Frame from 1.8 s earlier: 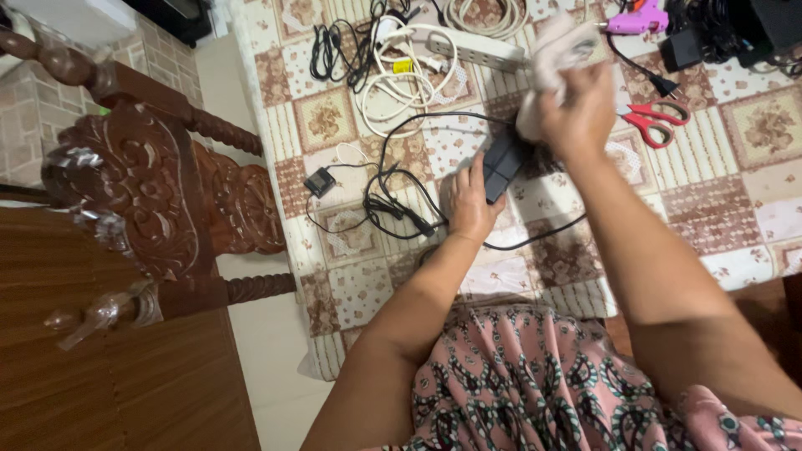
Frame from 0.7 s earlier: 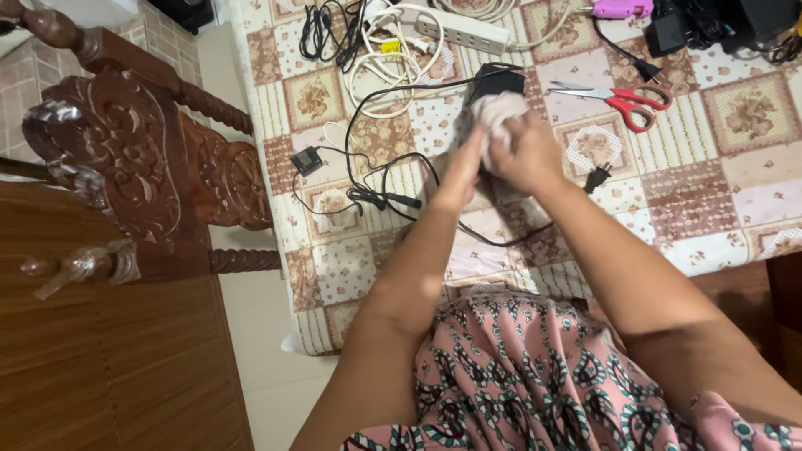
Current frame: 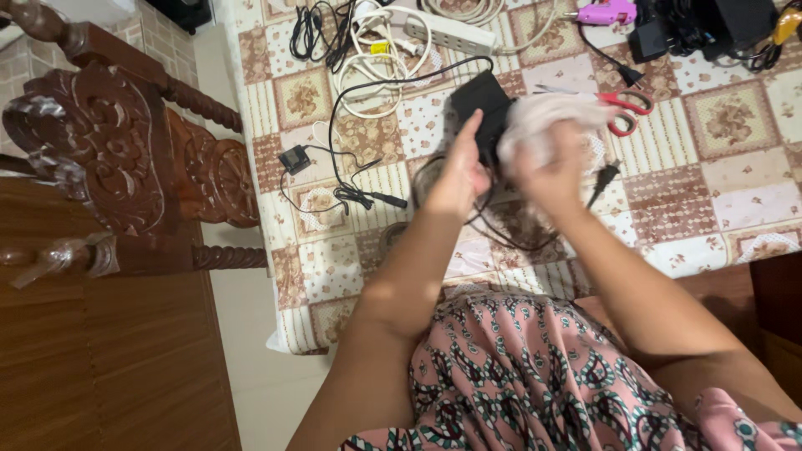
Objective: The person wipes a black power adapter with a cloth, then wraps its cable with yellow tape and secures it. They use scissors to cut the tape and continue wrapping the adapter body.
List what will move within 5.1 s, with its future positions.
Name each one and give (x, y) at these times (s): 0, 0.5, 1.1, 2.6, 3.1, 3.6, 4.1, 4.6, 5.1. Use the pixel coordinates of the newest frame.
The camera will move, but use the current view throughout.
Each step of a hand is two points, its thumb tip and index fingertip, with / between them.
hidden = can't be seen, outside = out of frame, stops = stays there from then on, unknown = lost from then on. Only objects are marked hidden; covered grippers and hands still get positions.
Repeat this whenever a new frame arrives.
black power adapter with cables: (486, 119) (486, 121) (476, 123) (455, 112) (455, 112) (459, 119) (461, 110) (468, 117) (475, 101)
beige patterned cloth: (541, 128) (542, 123) (484, 121) (509, 159) (478, 185) (531, 169) (555, 115) (564, 144) (484, 151)
left hand: (481, 111)/(501, 120) (453, 134)/(480, 142) (446, 134)/(475, 136) (401, 179)/(397, 176) (468, 164)/(467, 161) (416, 156)/(415, 154) (493, 154)/(480, 138) (461, 168)/(460, 179) (494, 173)/(496, 161)
right hand: (523, 144)/(536, 121) (554, 126)/(553, 108) (495, 147)/(501, 130) (528, 131)/(514, 123) (465, 193)/(461, 175) (556, 170)/(559, 157) (551, 140)/(556, 106) (582, 154)/(587, 142) (493, 200)/(492, 138)

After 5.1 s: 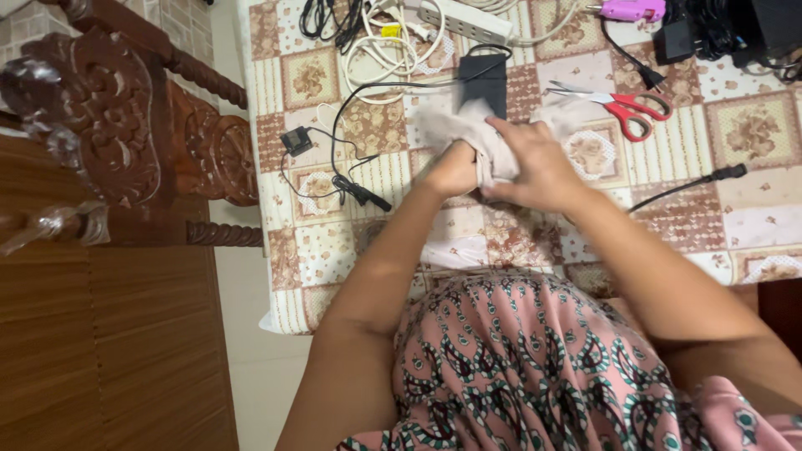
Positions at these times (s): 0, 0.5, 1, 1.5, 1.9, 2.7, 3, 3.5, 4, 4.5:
black power adapter with cables: (482, 90) (446, 116) (441, 116) (446, 112) (462, 114) (437, 108) stops
beige patterned cloth: (489, 140) (599, 140) (591, 112) (442, 178) (459, 197) (503, 221) (521, 198) (563, 148) (633, 176) (572, 122)
left hand: (498, 164)/(500, 152) (405, 163)/(412, 163) (433, 216)/(432, 211) (485, 244)/(487, 235) (446, 139)/(452, 147) (454, 132)/(402, 122) (505, 183)/(507, 169) (522, 203)/(518, 196) (421, 163)/(420, 160) (547, 163)/(538, 114)
right hand: (494, 190)/(497, 128) (622, 154)/(629, 144) (621, 121)/(617, 103) (424, 191)/(437, 201) (441, 203)/(458, 192) (516, 237)/(529, 214) (533, 199)/(535, 177) (547, 191)/(554, 163) (633, 183)/(644, 165) (589, 147)/(599, 120)

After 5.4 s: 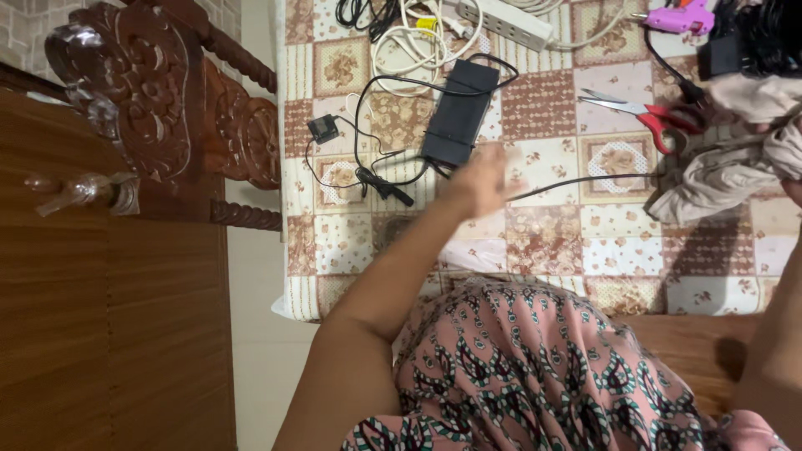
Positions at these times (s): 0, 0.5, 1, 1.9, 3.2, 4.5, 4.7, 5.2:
beige patterned cloth: (739, 150) (603, 131) (523, 99) (529, 72) (543, 134) (566, 185) (586, 172) (531, 120)
left hand: (517, 182)/(511, 152) (471, 93)/(462, 92) (518, 129)/(510, 116) (552, 146)/(555, 146) (508, 17)/(519, 16) outside outside/(484, 18) (536, 132)/(524, 147)
right hand: (730, 141)/(726, 107) (625, 94)/(602, 92) (520, 77)/(515, 76) (563, 16)/(547, 18) (531, 132)/(541, 146) (560, 179)/(577, 177) (595, 134)/(580, 144) (542, 86)/(530, 90)

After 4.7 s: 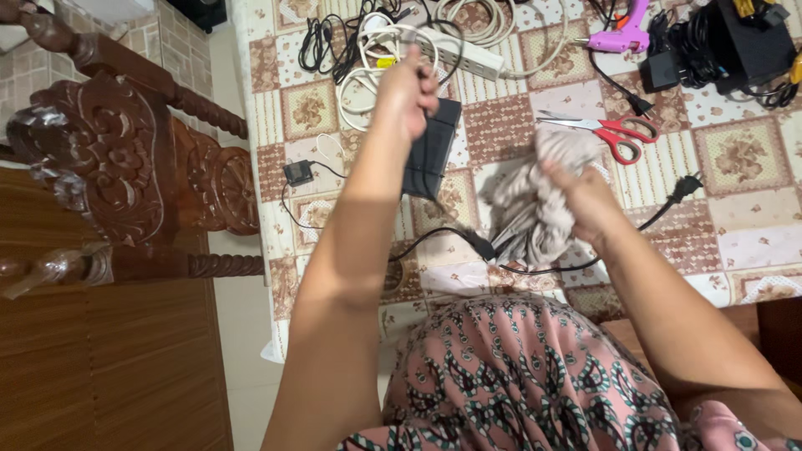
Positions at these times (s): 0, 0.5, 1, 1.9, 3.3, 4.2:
black power adapter with cables: (430, 150) (422, 143) (411, 140) (420, 145) (419, 109) (435, 130)
beige patterned cloth: (545, 194) (485, 153) (463, 140) (488, 119) (485, 126) (573, 176)
left hand: (411, 48)/(428, 62) (492, 164)/(484, 178) (479, 189)/(476, 204) (448, 105)/(497, 143) (463, 116)/(465, 105) (450, 112)/(457, 122)
right hand: (546, 160)/(536, 168) (489, 123)/(480, 126) (455, 106)/(440, 117) (490, 101)/(487, 101) (496, 158)/(496, 144) (583, 153)/(576, 155)

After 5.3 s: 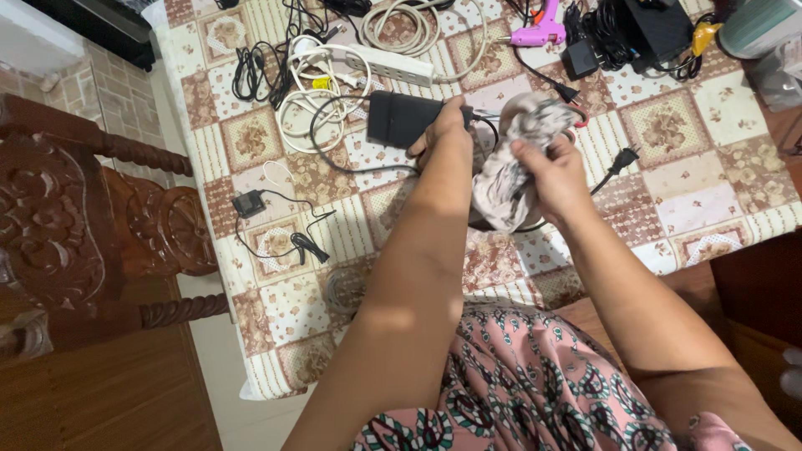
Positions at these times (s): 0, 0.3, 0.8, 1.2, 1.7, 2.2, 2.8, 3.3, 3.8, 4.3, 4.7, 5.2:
beige patterned cloth: (520, 160) (564, 133) (618, 143) (656, 150) (700, 157) stops
left hand: (456, 88)/(428, 148) (476, 80)/(450, 135) (455, 199)/(436, 189) (412, 239)/(397, 213) (506, 169)/(518, 163) (468, 252)/(468, 245) (431, 251)/(424, 209) (390, 230)/(400, 245) (400, 167)/(417, 166) (472, 163)/(477, 168) (430, 138)/(451, 154) (476, 150)/(474, 173)
right hand: (519, 145)/(520, 135) (575, 116)/(578, 105) unknown

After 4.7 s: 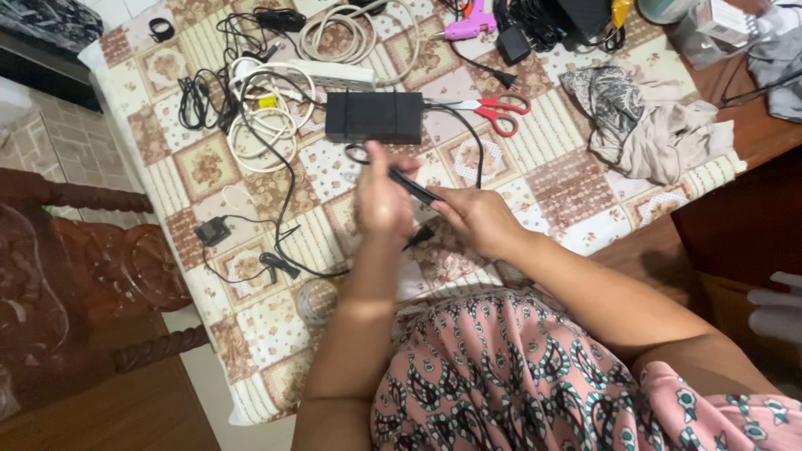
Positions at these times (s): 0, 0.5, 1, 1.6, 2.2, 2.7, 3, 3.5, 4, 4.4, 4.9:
beige patterned cloth: (642, 125) (642, 125) (642, 125) (627, 110) (556, 162) stops
left hand: (370, 146)/(393, 157) (417, 150)/(419, 172) (463, 199)/(444, 223) (461, 193)/(453, 213) (474, 195)/(470, 206) (468, 223)/(462, 211) (453, 219)/(437, 199) (456, 226)/(452, 225) (442, 202)/(446, 220) (399, 152)/(408, 161) (416, 156)/(413, 167)
right hand: (438, 206)/(433, 193) (468, 177)/(461, 172) (456, 207)/(457, 206) (632, 110)/(644, 81) (457, 194)/(442, 176) (449, 201)/(437, 198) (447, 220)/(440, 215) (453, 205)/(446, 204) (449, 197)/(442, 190) (450, 155)/(443, 153) (425, 183)/(428, 185)

